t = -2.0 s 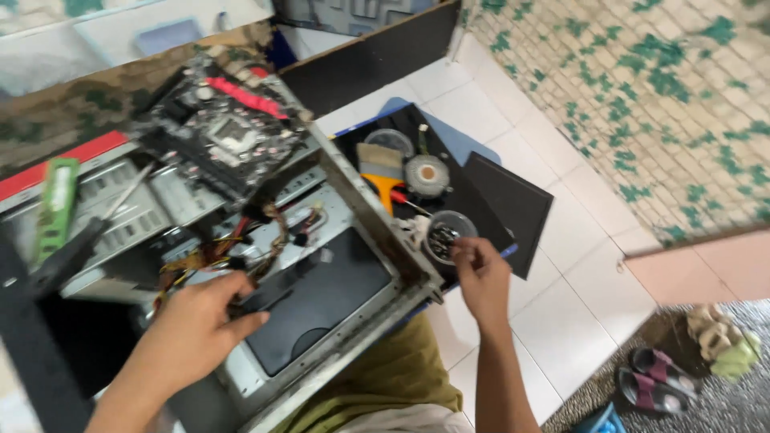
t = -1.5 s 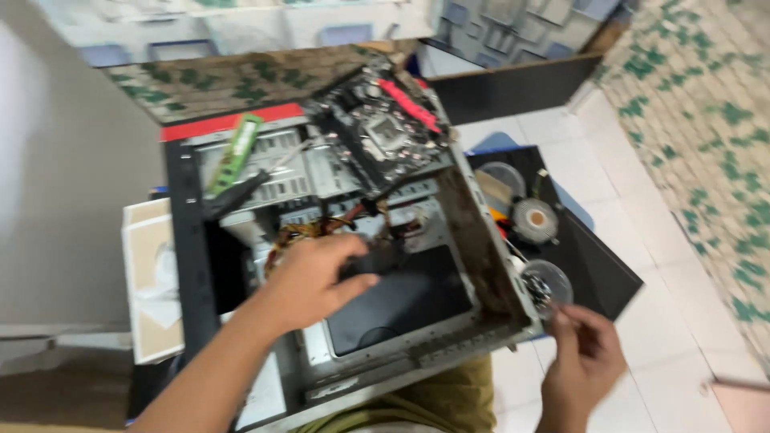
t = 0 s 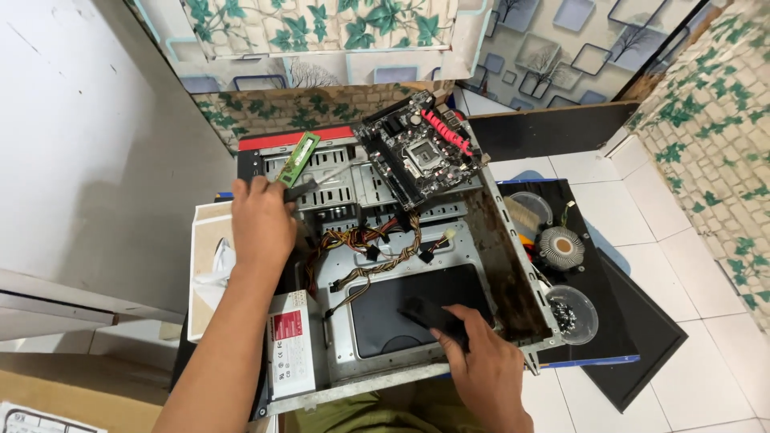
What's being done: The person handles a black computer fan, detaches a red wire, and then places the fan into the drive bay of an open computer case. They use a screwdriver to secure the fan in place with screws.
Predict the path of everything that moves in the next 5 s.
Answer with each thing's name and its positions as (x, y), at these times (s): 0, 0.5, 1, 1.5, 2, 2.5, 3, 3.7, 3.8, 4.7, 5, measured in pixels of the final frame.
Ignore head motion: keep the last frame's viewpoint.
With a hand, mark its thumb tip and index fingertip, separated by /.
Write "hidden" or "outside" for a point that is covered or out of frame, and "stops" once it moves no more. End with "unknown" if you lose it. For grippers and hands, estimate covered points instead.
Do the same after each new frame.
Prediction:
black computer fan with red wire: (433, 320) (440, 319) (444, 316) (449, 323) (435, 329) (420, 314) (414, 345) (415, 352) (415, 353) (413, 351) (421, 353)
black-handled screwdriver: (312, 185) (355, 181) (462, 260) (490, 328) (498, 329) (664, 430) outside (513, 427) (516, 426) (585, 410) (609, 419)
left hand: (286, 207)/(281, 196) (349, 218)/(347, 192) (437, 290)/(451, 287) (445, 316)/(460, 315) (432, 330)/(455, 257) (410, 320)/(427, 287) (410, 366)/(427, 329) (399, 369)/(427, 340) (411, 370)/(428, 341) (417, 356)/(433, 350) (419, 360)/(436, 352)
right hand: (440, 333)/(452, 310) (445, 337)/(456, 305) (437, 338)/(470, 294) (462, 324)/(460, 298) (480, 325)/(463, 307) (651, 425)/(626, 393) outside outside outside (573, 404)/(553, 406) (581, 407)/(571, 405)

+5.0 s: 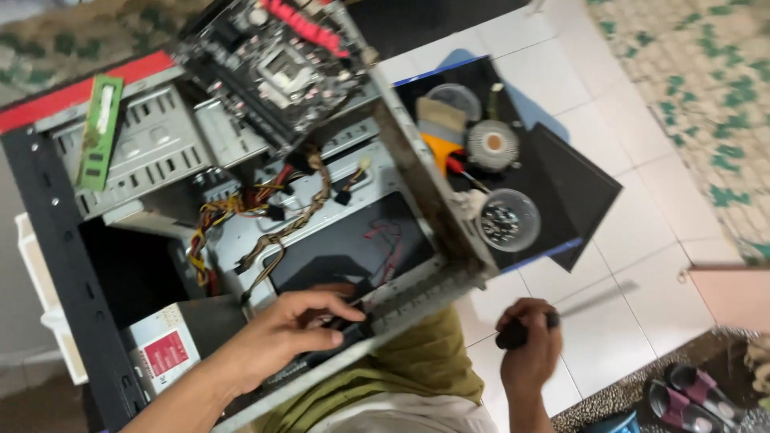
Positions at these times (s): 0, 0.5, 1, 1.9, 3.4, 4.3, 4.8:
black computer fan with red wire: (342, 327) (333, 325) (334, 322) (319, 305) (304, 305) (322, 277) (332, 287)
black-handled screwdriver: (553, 319) (513, 291) (515, 292) (518, 294) (394, 258) (383, 252) (389, 247)
left hand: (341, 335)/(359, 320) (335, 331)/(363, 297) (341, 330)/(352, 320) (321, 320)/(342, 253) (299, 288)/(302, 272) (257, 265)/(283, 236) (257, 295)/(257, 295)
right hand: (525, 316)/(515, 317) (465, 278)/(487, 301) (477, 275)/(484, 279) (467, 278)/(490, 301) (355, 290)/(388, 298) (350, 286)/(376, 290) (359, 283)/(383, 286)

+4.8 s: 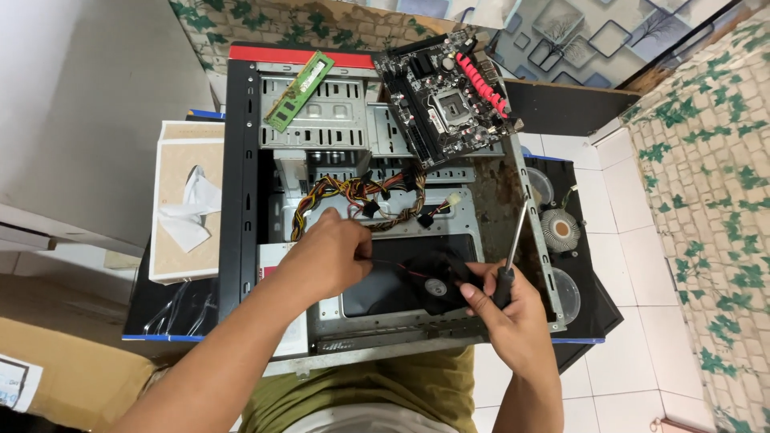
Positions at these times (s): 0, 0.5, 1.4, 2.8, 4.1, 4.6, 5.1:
black computer fan with red wire: (438, 283) (445, 283) (424, 268) (418, 329) (452, 329) (451, 331) (444, 331)
black-handled screwdriver: (508, 268) (523, 262) (507, 262) (465, 276) (508, 271) (528, 273) (523, 272)
left hand: (364, 265)/(362, 266) (382, 264)/(389, 258) (416, 286)/(400, 282) (390, 346)/(396, 339) (447, 327)/(446, 322) (437, 324)/(422, 308) (428, 323)/(410, 304)
right hand: (467, 288)/(489, 297) (481, 278)/(500, 285) (459, 289)/(490, 286) (444, 316)/(450, 304) (469, 298)/(480, 284) (480, 295)/(498, 287) (481, 297)/(496, 284)

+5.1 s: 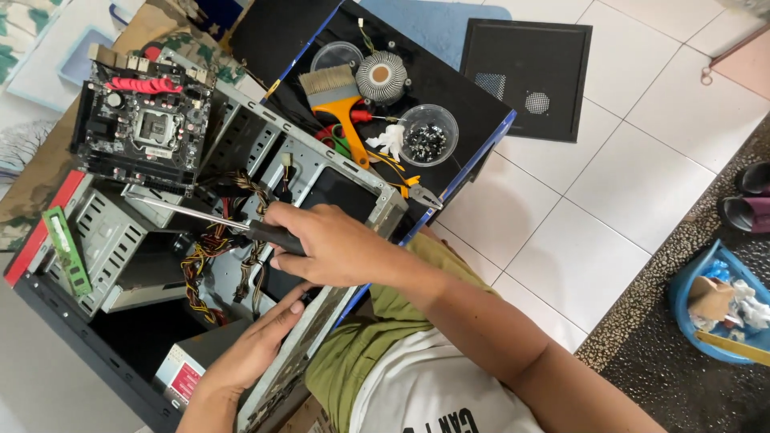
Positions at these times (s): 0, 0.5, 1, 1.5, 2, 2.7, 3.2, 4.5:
black computer fan with red wire: (310, 295) (311, 293) (310, 297) (327, 304) stops
black-handled screwdriver: (251, 227) (254, 227) (494, 117) (491, 108) (458, 115) (429, 115) stops
left hand: (300, 299)/(307, 282) (301, 299)/(307, 282) (307, 291)/(337, 275) (337, 326)/(342, 278) (340, 336)/(346, 274) (328, 329)/(341, 275) (328, 328)/(340, 276) (340, 334)/(345, 270)
right hand: (275, 263)/(278, 239) (276, 261)/(278, 241) (443, 151)/(463, 148) (477, 116)/(478, 125) (460, 135)/(463, 108) (429, 130)/(418, 133) (430, 130)/(424, 136) (429, 132)/(424, 135)

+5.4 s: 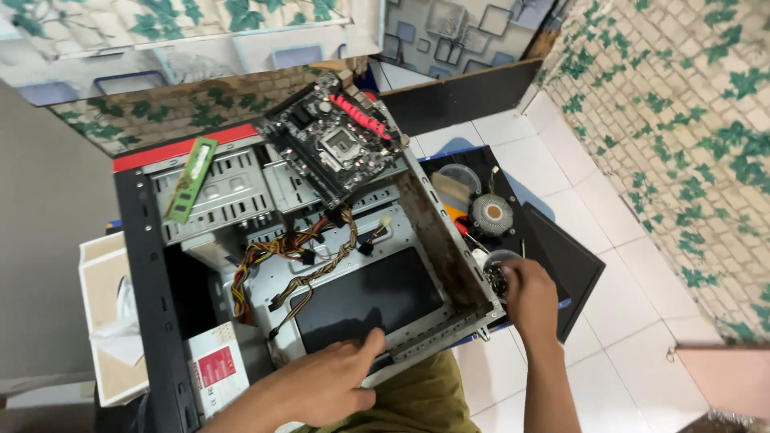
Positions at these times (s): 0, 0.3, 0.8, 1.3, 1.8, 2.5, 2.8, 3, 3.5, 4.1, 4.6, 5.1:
black-handled screwdriver: (523, 254) (523, 254) (523, 254) (523, 254) (523, 254) (523, 254) (523, 254) (523, 254) (526, 297) (584, 281) (470, 362) (473, 367)
small metal screw: hidden (498, 318) (380, 353) (378, 347) (384, 352) hidden hidden hidden hidden hidden hidden hidden
left hand: (376, 397)/(382, 350) (379, 400)/(389, 353) (379, 364)/(376, 358) (379, 365)/(381, 348) (388, 361)/(373, 365) (391, 366)/(375, 372) (395, 368)/(376, 381) (395, 367)/(375, 379) (395, 365)/(375, 378) (392, 361)/(374, 372) stops
right hand: (508, 270)/(504, 269) (524, 320)/(516, 320) (395, 358)/(390, 349) (388, 350)/(388, 346) (391, 350)/(392, 358) (511, 331)/(510, 335) (553, 308)/(574, 292) (526, 315)/(551, 295) (518, 312)/(540, 294) (578, 313)/(586, 297) (484, 376)/(487, 359) (487, 379)/(489, 365)

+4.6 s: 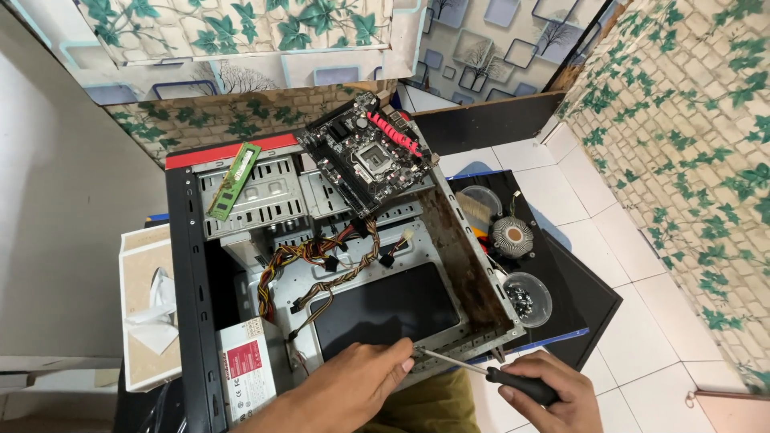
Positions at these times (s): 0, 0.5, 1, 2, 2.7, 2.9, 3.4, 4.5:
black-handled screwdriver: (488, 373) (490, 378) (489, 380) (490, 380) (486, 382) (486, 389) (475, 400) (461, 395)
right hand: (500, 390)/(504, 374) (503, 393)/(505, 380) (501, 396)/(503, 385) (502, 396)/(504, 385) (502, 396)/(503, 382) (504, 397)/(499, 392) (487, 404)/(475, 402) (474, 399)/(461, 397)

